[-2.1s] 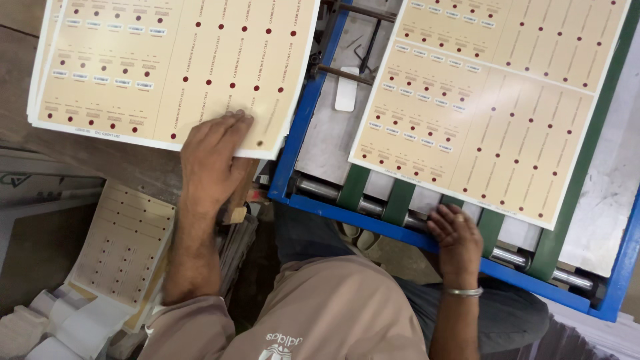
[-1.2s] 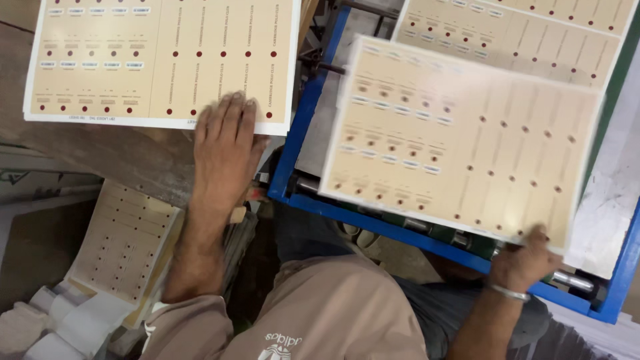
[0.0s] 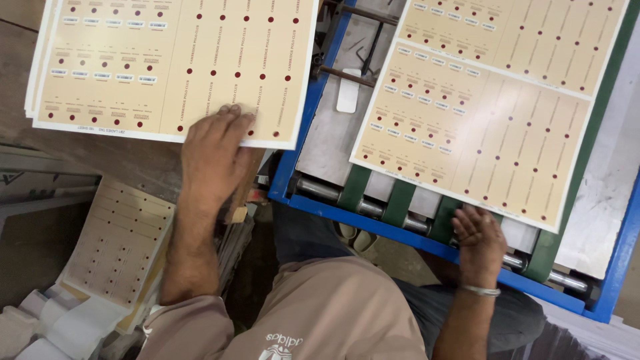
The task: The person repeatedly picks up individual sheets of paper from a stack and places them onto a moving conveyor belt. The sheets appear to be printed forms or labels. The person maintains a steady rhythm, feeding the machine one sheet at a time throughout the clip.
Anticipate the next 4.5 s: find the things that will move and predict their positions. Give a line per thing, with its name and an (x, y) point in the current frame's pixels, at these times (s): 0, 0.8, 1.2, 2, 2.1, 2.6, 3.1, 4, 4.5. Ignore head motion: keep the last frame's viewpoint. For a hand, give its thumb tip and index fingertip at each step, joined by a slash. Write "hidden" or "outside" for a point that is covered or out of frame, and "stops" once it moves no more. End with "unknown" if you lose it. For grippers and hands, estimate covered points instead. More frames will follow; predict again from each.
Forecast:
cream printed label sheet: (172, 60) (374, 125) (484, 162) (484, 125) stops
cream printed label sheet: hidden (145, 57) (167, 59) (175, 61) (171, 56) (305, 105) (479, 158) (485, 126) (485, 126)
cream printed label sheet: hidden hidden hidden hidden hidden (105, 54) (165, 60) (171, 58) (302, 107)
left hand: (246, 143)/(247, 114) (316, 180)/(306, 144) (261, 143)/(258, 117) (250, 146)/(250, 120) (236, 139)/(240, 114) (364, 222)/(371, 191) (262, 143)/(259, 114) (233, 142)/(236, 117) (367, 221)/(377, 192)
right hand: (489, 216)/(479, 208) (466, 199)/(479, 186) (536, 244)/(552, 238) (486, 216)/(477, 208) (465, 214)/(457, 205) (396, 199)/(394, 187) (536, 233)/(551, 230) (478, 216)/(473, 207) (396, 209)/(395, 189)

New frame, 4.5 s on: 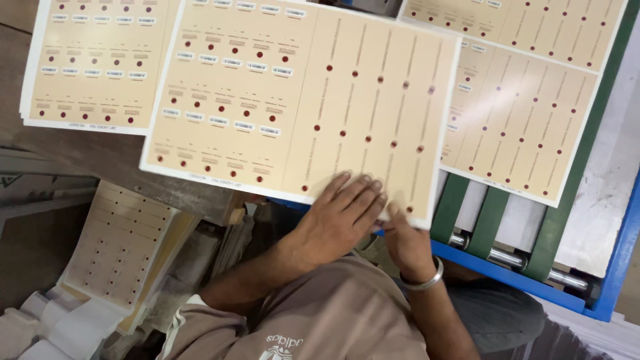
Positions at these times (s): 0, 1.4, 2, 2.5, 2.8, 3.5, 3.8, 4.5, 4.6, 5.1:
cream printed label sheet: (300, 108) (464, 148) (524, 32) (524, 32) (524, 32) (524, 32) (524, 32) (524, 32) (524, 32) hidden
cream printed label sheet: (100, 58) (165, 63) (275, 107) (457, 137) (485, 163) (468, 151) (552, 98) stops
cream printed label sheet: hidden hidden (80, 54) (156, 53) (168, 57) (173, 59) (168, 59) (420, 152) (460, 161) (474, 165)
left hand: (368, 221)/(377, 192) (259, 152)/(258, 122) (350, 206)/(361, 182) (274, 151)/(257, 115) (255, 139)/(259, 116) (246, 142)/(253, 115) (244, 145)/(246, 116) (302, 187)/(286, 141) (272, 162)/(251, 117) (238, 140)/(246, 118)
right hand: (397, 209)/(396, 189) (505, 222)/(502, 213) (385, 218)/(376, 200) (530, 221)/(546, 211) (549, 242)/(563, 231) (513, 217)/(509, 206) (463, 223)/(455, 212) (508, 233)/(525, 222) (542, 241)/(555, 232) (546, 249)/(556, 242)

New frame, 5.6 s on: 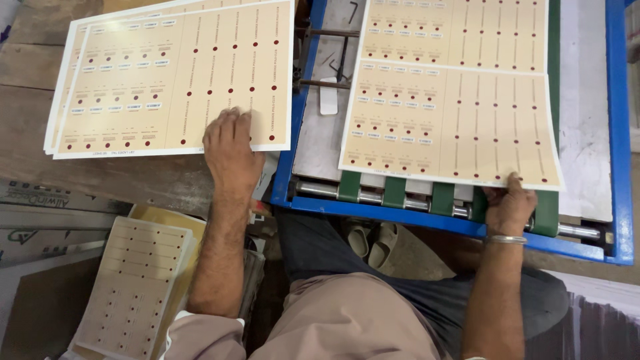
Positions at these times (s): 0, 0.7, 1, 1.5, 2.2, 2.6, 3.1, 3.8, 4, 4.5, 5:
cream printed label sheet: (450, 125) (457, 7) (457, 7) (457, 7) (457, 7) (457, 7) (457, 7) (457, 7) (457, 7) hidden hidden
cream printed label sheet: (178, 82) (189, 98) (335, 127) (486, 113) (439, 97) outside stops
cream printed label sheet: hidden (186, 22) (186, 22) (189, 55) (183, 45) (149, 38) (252, 89) (482, 127) (472, 118) (480, 79) outside
cream printed label sheet: hidden hidden hidden hidden hidden outside outside (204, 53) (219, 50) (237, 56) (279, 57)
left hand: (254, 141)/(247, 115) (244, 143)/(248, 121) (379, 225)/(377, 184) (258, 132)/(258, 108) (255, 139)/(255, 104) (244, 144)/(248, 120) (335, 212)/(338, 188) (286, 127)/(282, 96) (286, 121)/(290, 98) (293, 132)/(291, 103) (323, 141)/(328, 113)
right hand: (514, 174)/(513, 168) (448, 201)/(440, 187) (415, 189)/(413, 178) (544, 178)/(554, 176) (508, 161)/(502, 153) (430, 187)/(426, 180) (409, 173)/(412, 160) (556, 189)/(570, 198) (546, 177)/(560, 182) (533, 147)/(526, 143) (440, 161)/(431, 150)

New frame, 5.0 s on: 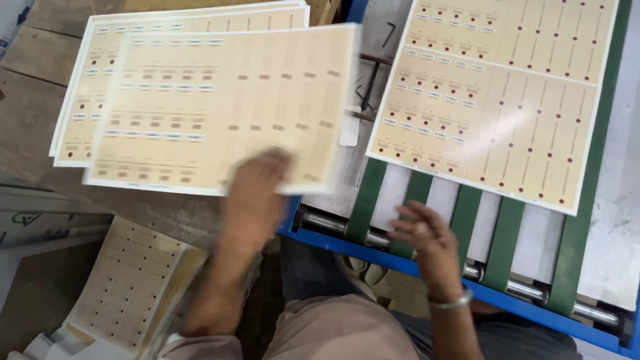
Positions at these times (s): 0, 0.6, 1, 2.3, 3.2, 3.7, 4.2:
cream printed label sheet: (225, 110) (473, 169) (461, 185) (470, 64) stops
cream printed label sheet: (95, 85) (181, 89) (182, 102) (481, 168) (462, 175) (466, 148) (466, 148)
cream printed label sheet: hidden hidden hidden (180, 86) (188, 101) (254, 129) (458, 157)
cream printed label sheet: hidden hidden hidden hidden hidden (110, 83) (178, 80)
left hand: (284, 193)/(292, 165) (258, 174)/(251, 144) (244, 174)/(247, 152) (261, 163)/(260, 137) (256, 168)/(257, 145) (324, 212)/(334, 182) (283, 159)/(270, 123)
right hand: (419, 224)/(414, 205) (544, 236)/(556, 235) (540, 249)/(550, 246) (536, 236)/(554, 227) (520, 239)/(521, 227) (415, 239)/(408, 215) (526, 235)/(543, 225)

